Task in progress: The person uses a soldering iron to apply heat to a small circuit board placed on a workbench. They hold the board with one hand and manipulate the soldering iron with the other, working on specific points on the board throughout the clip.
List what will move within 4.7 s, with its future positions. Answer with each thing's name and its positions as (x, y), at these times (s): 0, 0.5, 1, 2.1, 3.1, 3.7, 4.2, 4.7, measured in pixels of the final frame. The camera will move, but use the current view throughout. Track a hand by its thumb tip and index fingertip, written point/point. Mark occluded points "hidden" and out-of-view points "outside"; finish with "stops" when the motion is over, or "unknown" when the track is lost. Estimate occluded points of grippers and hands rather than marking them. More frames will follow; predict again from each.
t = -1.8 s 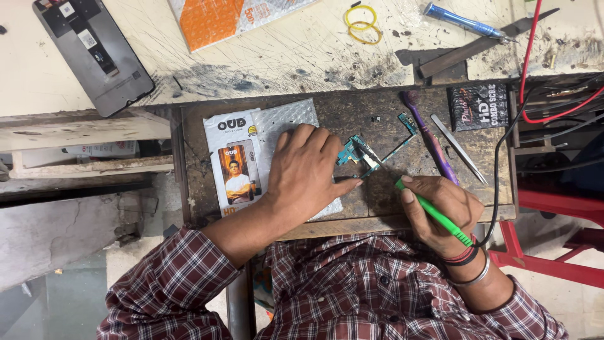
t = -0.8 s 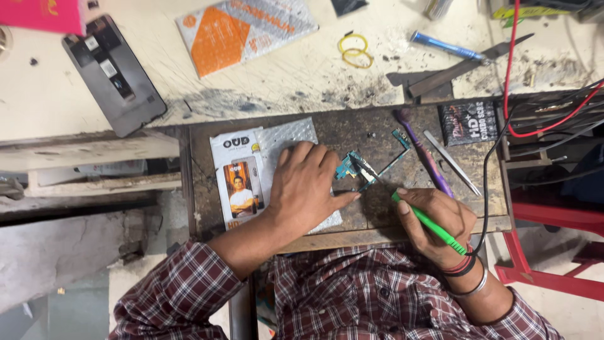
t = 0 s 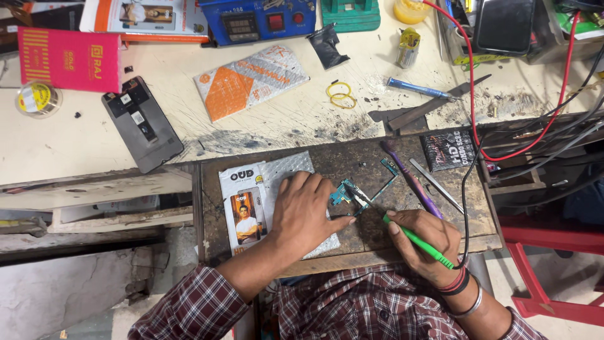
green-handled soldering iron: (407, 233) (406, 231) (406, 232) (413, 239) (413, 244) (408, 239) stops

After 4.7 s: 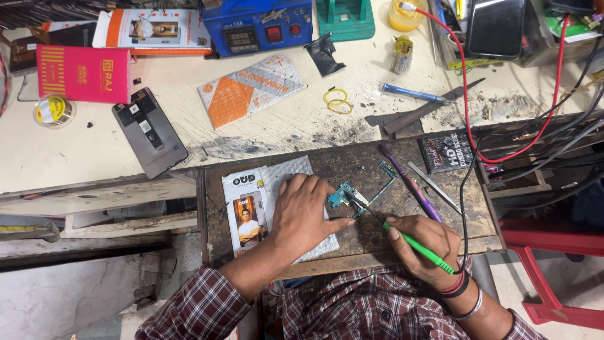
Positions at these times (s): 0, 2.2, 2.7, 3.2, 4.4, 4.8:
green-handled soldering iron: (406, 237) (401, 244) (400, 246) (399, 243) (414, 247) (414, 247)
right hand: (391, 227)/(395, 227) (386, 234)/(388, 225) (383, 236)/(385, 225) (384, 234)/(386, 224) (398, 233)/(402, 232) (397, 233)/(402, 232)

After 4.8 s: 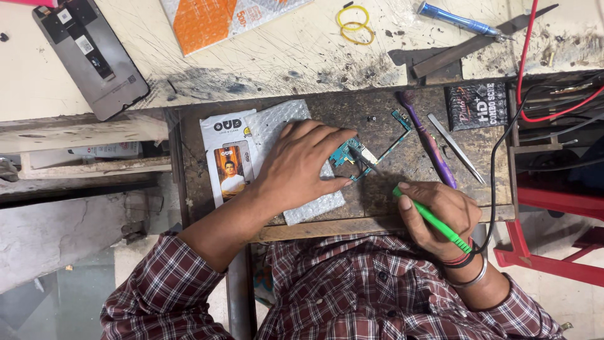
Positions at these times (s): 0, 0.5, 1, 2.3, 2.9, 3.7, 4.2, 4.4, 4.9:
green-handled soldering iron: (419, 209) (418, 209) (416, 206) (417, 206) (416, 211) (410, 206) stops
left hand: (345, 185)/(351, 131) (344, 185)/(350, 129) (343, 183)/(349, 126) (343, 184)/(347, 126) (344, 185)/(348, 126) (354, 49)/outside outside outside outside

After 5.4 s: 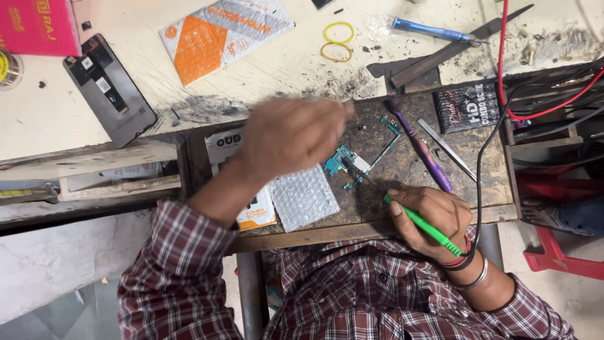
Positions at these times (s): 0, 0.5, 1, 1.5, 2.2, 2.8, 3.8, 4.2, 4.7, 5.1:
green-handled soldering iron: (410, 212) (413, 212) (415, 211) (405, 210) (402, 204) (402, 202) (410, 200) (409, 202) (409, 203) (414, 207)
left hand: (342, 121)/(348, 103) (341, 184)/(355, 127) (341, 184)/(357, 124) (336, 180)/(349, 119) (333, 175)/(347, 113) (335, 175)/(350, 113) (342, 175)/(352, 113) (341, 176)/(354, 114) (340, 176)/(354, 114) (341, 182)/(356, 118)

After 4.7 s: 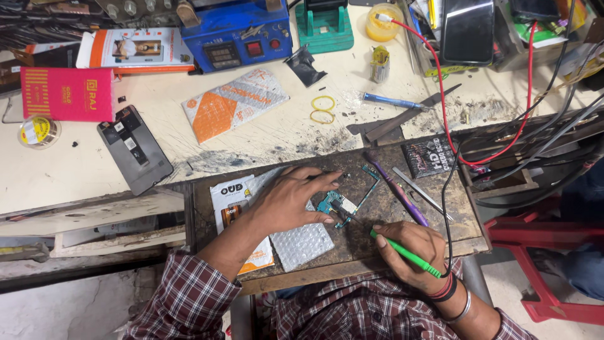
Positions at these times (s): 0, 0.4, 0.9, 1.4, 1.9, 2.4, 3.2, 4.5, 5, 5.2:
green-handled soldering iron: (394, 245) (398, 248) (401, 250) (400, 250) (407, 250) (416, 253) (413, 253) (401, 251) stops
right hand: (380, 235)/(382, 233) (383, 238)/(387, 238) (385, 239)/(389, 238) (386, 239)/(390, 239) (392, 237)/(396, 237) (399, 236)/(407, 239) (398, 237)/(404, 239) (386, 239)/(388, 238) stops

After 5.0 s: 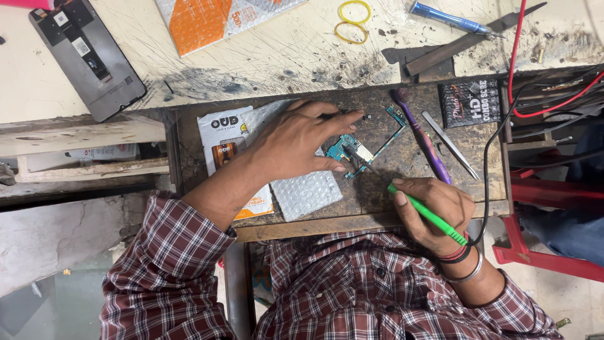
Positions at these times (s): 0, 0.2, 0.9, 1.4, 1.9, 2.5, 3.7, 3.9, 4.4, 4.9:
left hand: (341, 172)/(361, 111) (341, 172)/(361, 110) (342, 173)/(360, 111) (343, 173)/(361, 111) (343, 172)/(361, 111) (340, 172)/(361, 110) outside outside outside outside

